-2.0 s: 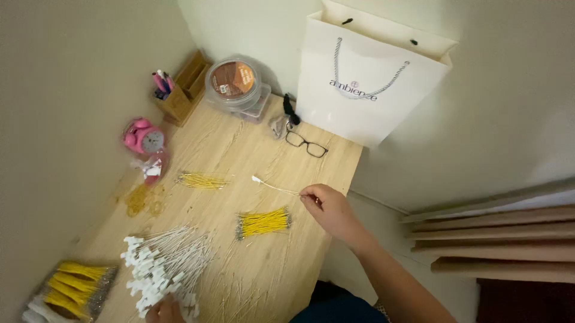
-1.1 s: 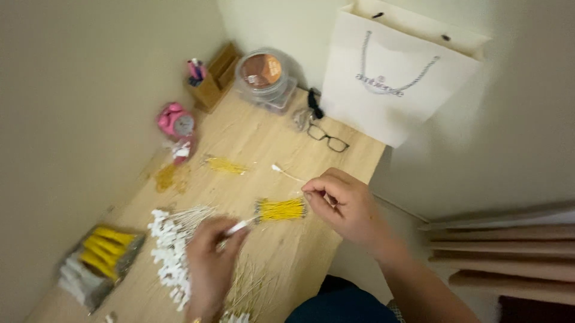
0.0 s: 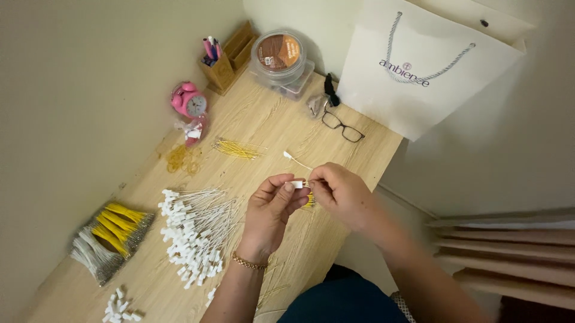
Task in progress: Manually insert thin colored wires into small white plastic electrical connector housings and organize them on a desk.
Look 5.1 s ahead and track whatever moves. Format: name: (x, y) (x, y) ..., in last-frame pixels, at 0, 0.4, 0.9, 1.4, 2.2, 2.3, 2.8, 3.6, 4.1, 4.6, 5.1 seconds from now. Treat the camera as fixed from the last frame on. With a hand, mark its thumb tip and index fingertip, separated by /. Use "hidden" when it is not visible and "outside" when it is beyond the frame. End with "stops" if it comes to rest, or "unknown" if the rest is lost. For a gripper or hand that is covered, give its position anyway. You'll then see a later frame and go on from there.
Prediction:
white connector with white wires: (296, 161) (293, 159) (291, 158) (283, 152) (290, 147) stops
white connector with wires: (299, 184) (285, 184) (275, 184) (244, 197) (170, 307) (170, 307) hidden hidden hidden hidden hidden
small pile of yellow-wired connectors: (216, 294) (216, 294) (216, 294) (216, 294) (221, 296) (222, 296) (215, 300) outside outside stops
left hand: (288, 184)/(291, 177) (275, 184)/(277, 177) (265, 184)/(268, 179) (237, 199)/(239, 194) (174, 320)/(152, 315) (178, 314)/(154, 308) outside outside outside outside outside
right hand: (314, 183)/(315, 184) (297, 184)/(300, 188) (284, 180)/(288, 182) (249, 194)/(253, 196) (240, 316)/(201, 285) (240, 316)/(200, 286) (220, 320)/(190, 296) outside outside outside outside

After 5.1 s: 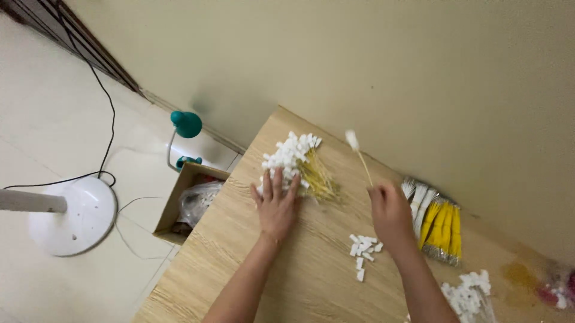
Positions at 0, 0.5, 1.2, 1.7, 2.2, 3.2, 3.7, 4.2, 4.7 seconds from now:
small pile of yellow-wired connectors: outside outside outside outside outside (329, 298) (306, 267) (311, 276) (311, 276)
large pile of yellow-wired connectors: (301, 167) (355, 149) stops
white connector with yellow wire: (358, 153) (351, 249) hidden hidden hidden hidden hidden hidden hidden
left hand: (299, 198)/(297, 175) (346, 298)/(359, 300) unknown
right hand: (371, 192)/(373, 198) (367, 294)/(366, 292) outside outside outside outside outside outside outside

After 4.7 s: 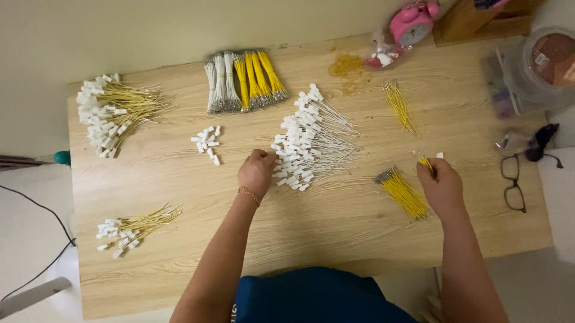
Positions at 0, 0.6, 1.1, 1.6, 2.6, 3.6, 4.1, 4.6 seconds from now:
small bunch of yellow wires: (425, 163) (331, 197) (308, 227) (311, 241) (305, 230) (343, 191) (341, 189) (316, 203)
white connector with wires: (277, 161) (281, 189) (286, 224) (280, 229) (282, 228) (271, 230) (277, 224) (277, 224)
white connector with wires: hidden hidden hidden hidden hidden hidden (280, 173) (269, 197)
left hand: (273, 164)/(275, 158) (284, 201)/(288, 192) (280, 229)/(285, 227) (266, 234)/(274, 226) (268, 232)/(274, 225) (272, 232)/(270, 228) (274, 179)/(276, 170) (270, 205)/(266, 191)
right hand: (419, 169)/(421, 167) (326, 207)/(326, 201) (298, 238)/(296, 232) (296, 252)/(296, 247) (297, 241)/(296, 236) (337, 195)/(333, 196) (331, 199)/(333, 195) (303, 217)/(304, 211)

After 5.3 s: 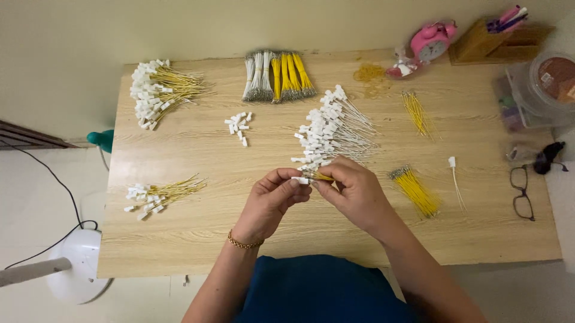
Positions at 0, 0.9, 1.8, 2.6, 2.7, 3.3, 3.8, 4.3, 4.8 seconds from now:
small bunch of yellow wires: (322, 177) (316, 181) (365, 149) (344, 152) (339, 158) (334, 183) (332, 182) (325, 175) (365, 149)
white connector with wires: hidden hidden (319, 138) (308, 160) (314, 165) (308, 186) (310, 186) (310, 183) (302, 177)
left hand: (294, 181)/(298, 174) (301, 184)/(301, 182) (320, 143)/(319, 135) (314, 162)/(308, 155) (310, 168)/(307, 161) (304, 191)/(304, 181) (306, 191)/(306, 180) (308, 187)/(307, 180) (304, 162)/(305, 158)
right hand: (317, 185)/(315, 180) (316, 188)/(318, 184) (355, 154)/(357, 154) (331, 159)/(332, 158) (326, 166)/(329, 165) (325, 191)/(329, 189) (324, 190)/(324, 187) (325, 182)/(325, 182) (359, 149)/(357, 152)

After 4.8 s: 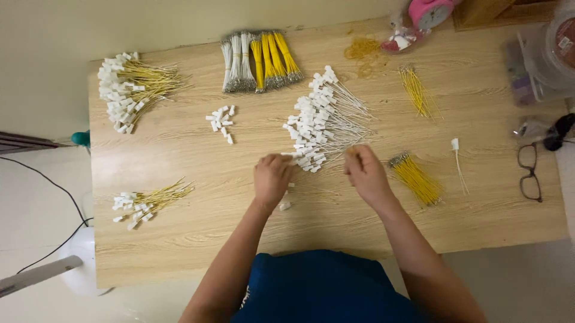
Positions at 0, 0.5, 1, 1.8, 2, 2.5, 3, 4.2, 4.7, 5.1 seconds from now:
small bunch of yellow wires: (354, 153) (341, 161) (327, 190) (322, 213) (324, 202) (307, 198) (303, 199) (313, 201) (318, 205) (320, 203)
white connector with wires: hidden (294, 155) (289, 190) (298, 209) (294, 207) (294, 204) (286, 193) hidden hidden hidden
white connector with wires: hidden hidden hidden hidden hidden hidden (292, 163) (295, 201) (291, 198) (291, 197)
left hand: (292, 166)/(292, 161) (295, 161)/(292, 155) (286, 195)/(288, 180) (286, 207)/(294, 196) (283, 206)/(289, 196) (284, 205)/(289, 198) (286, 165)/(292, 156) (287, 207)/(288, 202) (281, 203)/(284, 196) (280, 202)/(284, 194)
right hand: (347, 154)/(346, 156) (328, 170)/(328, 165) (312, 200)/(311, 197) (315, 221)/(312, 215) (315, 215)/(312, 207) (301, 208)/(303, 202) (304, 203)/(303, 203) (301, 211)/(300, 205) (306, 218)/(307, 213) (308, 215)/(308, 212)

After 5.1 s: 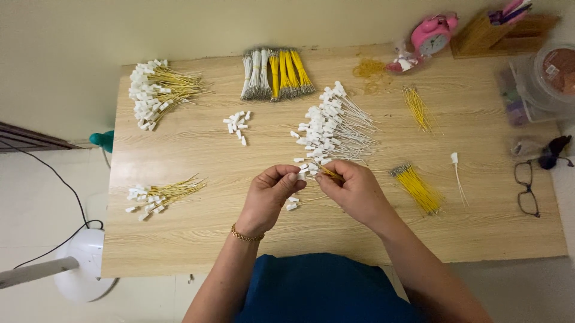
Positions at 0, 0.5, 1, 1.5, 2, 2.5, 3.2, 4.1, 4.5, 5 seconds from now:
small bunch of yellow wires: (330, 173) (326, 172) (318, 168) (364, 144) (345, 147) (330, 162) (325, 177) (314, 164) (324, 172) (336, 144)
white connector with wires: hidden hidden hidden hidden (300, 147) (295, 161) (302, 181) (303, 165) (292, 175) (295, 168)
left hand: (293, 175)/(297, 171) (298, 175)/(300, 169) (299, 174)/(301, 170) (296, 176)/(296, 173) (297, 154)/(297, 149) (288, 163)/(290, 154) (293, 180)/(297, 173) (297, 170)/(300, 166) (298, 191)/(298, 189) (290, 136)/(287, 125)
right hand: (319, 183)/(319, 181) (317, 179)/(316, 178) (314, 176)/(315, 177) (357, 144)/(354, 148) (333, 151)/(333, 148) (316, 167)/(315, 163) (319, 182)/(318, 180) (310, 169)/(315, 169) (323, 176)/(325, 181) (330, 148)/(327, 147)

